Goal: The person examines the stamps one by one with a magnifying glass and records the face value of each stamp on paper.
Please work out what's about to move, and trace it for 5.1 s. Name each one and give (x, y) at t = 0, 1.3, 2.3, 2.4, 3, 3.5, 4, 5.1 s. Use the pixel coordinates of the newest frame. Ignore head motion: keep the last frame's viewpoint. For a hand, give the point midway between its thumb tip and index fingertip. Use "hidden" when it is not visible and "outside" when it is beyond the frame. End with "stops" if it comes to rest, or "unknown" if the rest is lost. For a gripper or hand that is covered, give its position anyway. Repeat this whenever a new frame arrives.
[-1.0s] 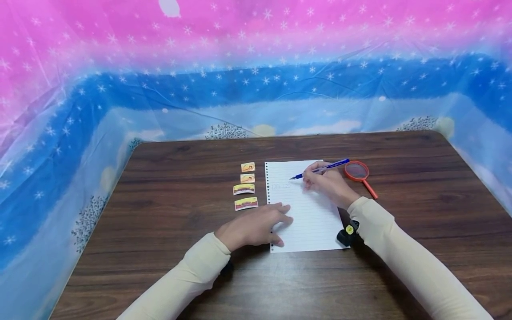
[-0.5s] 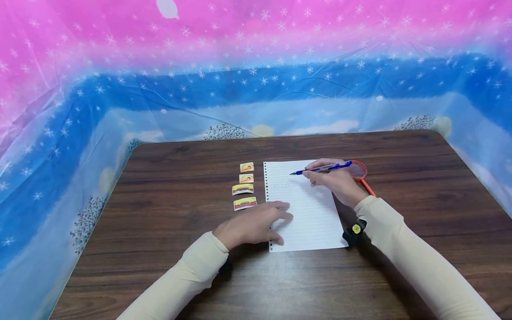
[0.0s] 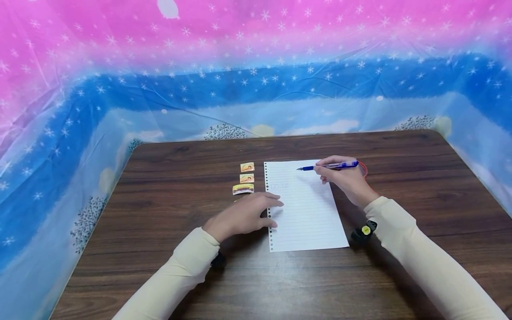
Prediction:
blue ballpoint pen: (328, 166) (348, 166) (357, 173) (357, 174) (353, 179) (349, 188) (348, 190) (344, 193)
left hand: (275, 213) (249, 189) (237, 188) stops
right hand: (308, 168) (335, 165) (345, 173) (346, 173) (347, 182) (343, 191) (341, 195) (335, 198)

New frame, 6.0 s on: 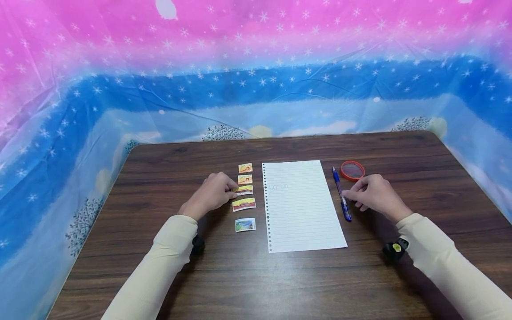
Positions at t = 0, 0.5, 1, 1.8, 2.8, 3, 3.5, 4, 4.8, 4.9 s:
red magnifying glass: (356, 174) (356, 174) (357, 176) (357, 176) (336, 162) (318, 159) (285, 169) (266, 182) (256, 188) (256, 188)
right hand: (338, 194) (350, 187) (356, 188) (359, 194) (341, 178) (325, 175) (295, 182) (278, 192) (269, 197) (269, 196)

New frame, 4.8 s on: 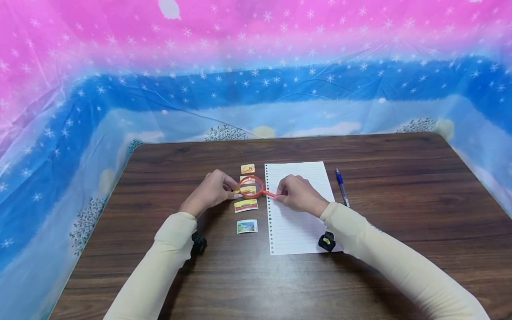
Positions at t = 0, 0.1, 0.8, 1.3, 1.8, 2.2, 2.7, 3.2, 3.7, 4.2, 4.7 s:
red magnifying glass: (258, 189) (259, 189) (258, 190) (271, 181) (298, 165) (324, 161) (346, 162) (358, 168) (363, 175) stops
right hand: (272, 198) (271, 197) (271, 198) (283, 191) (308, 180) (330, 177) (350, 180) (361, 186) (365, 192) (364, 194) (364, 196)

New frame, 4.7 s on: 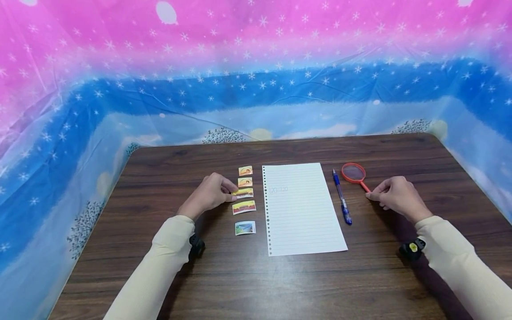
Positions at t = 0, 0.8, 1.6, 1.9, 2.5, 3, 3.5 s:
left hand: (234, 193) (234, 191) (256, 202) (265, 206) (280, 221) (283, 227) unknown
right hand: (360, 196) (358, 191) (341, 196) (336, 199) (333, 201) (336, 199) (336, 193)

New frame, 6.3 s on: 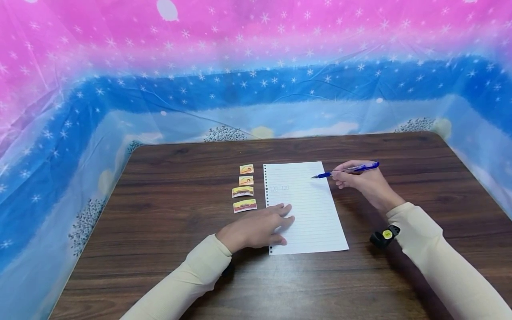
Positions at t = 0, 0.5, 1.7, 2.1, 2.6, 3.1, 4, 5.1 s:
blue ballpoint pen: (345, 171) (341, 170) (325, 174) stops
right hand: (325, 172) (317, 173) (300, 179) stops

